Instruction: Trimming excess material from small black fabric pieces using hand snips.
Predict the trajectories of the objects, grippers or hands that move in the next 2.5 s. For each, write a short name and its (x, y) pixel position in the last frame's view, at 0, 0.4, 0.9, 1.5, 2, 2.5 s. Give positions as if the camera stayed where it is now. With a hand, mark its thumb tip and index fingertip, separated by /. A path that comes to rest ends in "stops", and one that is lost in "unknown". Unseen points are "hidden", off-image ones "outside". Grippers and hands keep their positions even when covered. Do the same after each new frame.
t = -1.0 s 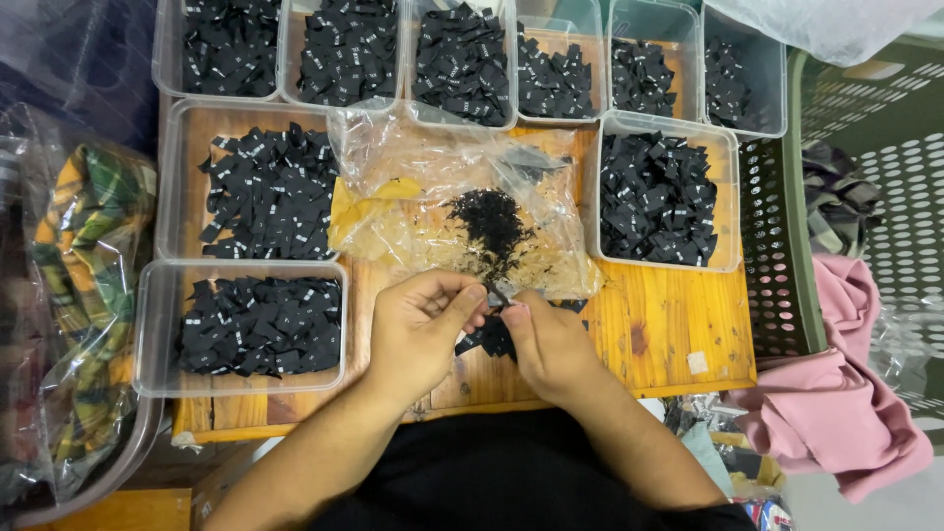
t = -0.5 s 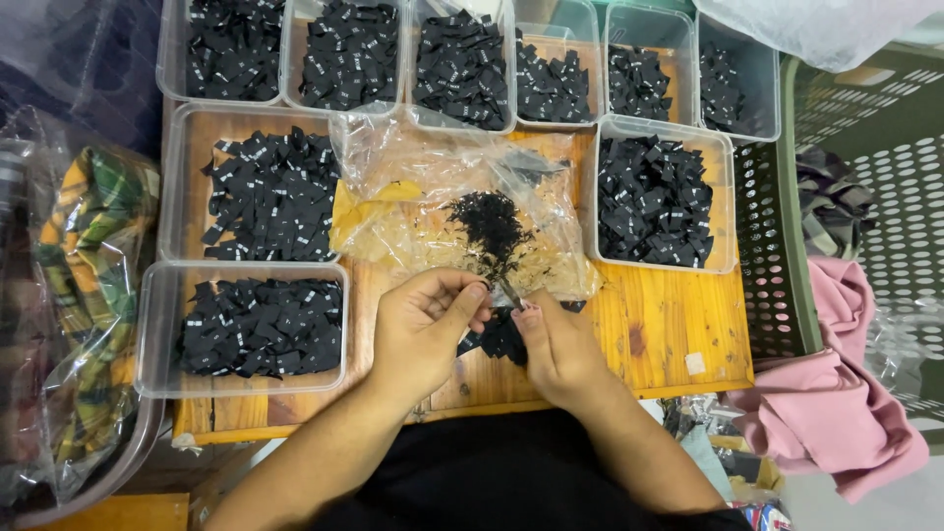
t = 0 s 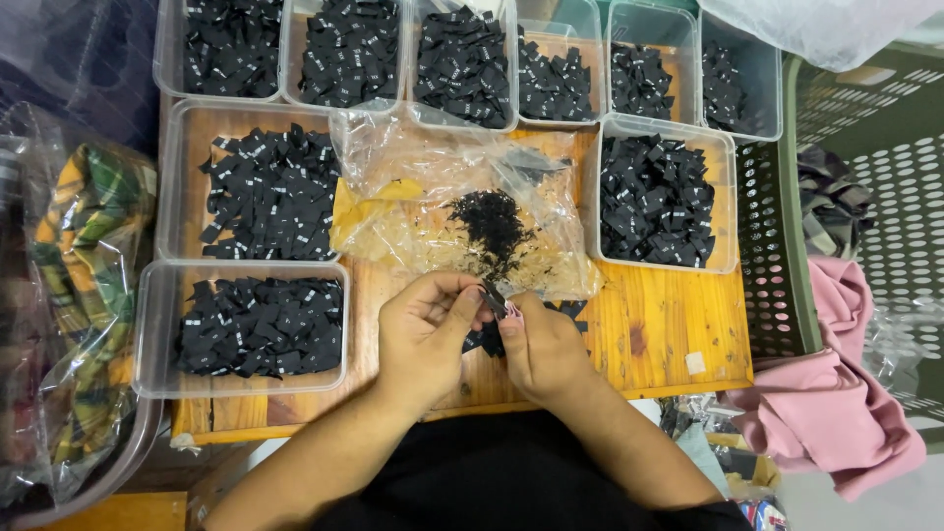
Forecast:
right hand: (510, 319)/(505, 318) (511, 317)/(503, 319) (512, 317)/(504, 321) (532, 305)/(513, 324) (520, 306)/(510, 325) (528, 298)/(518, 324)

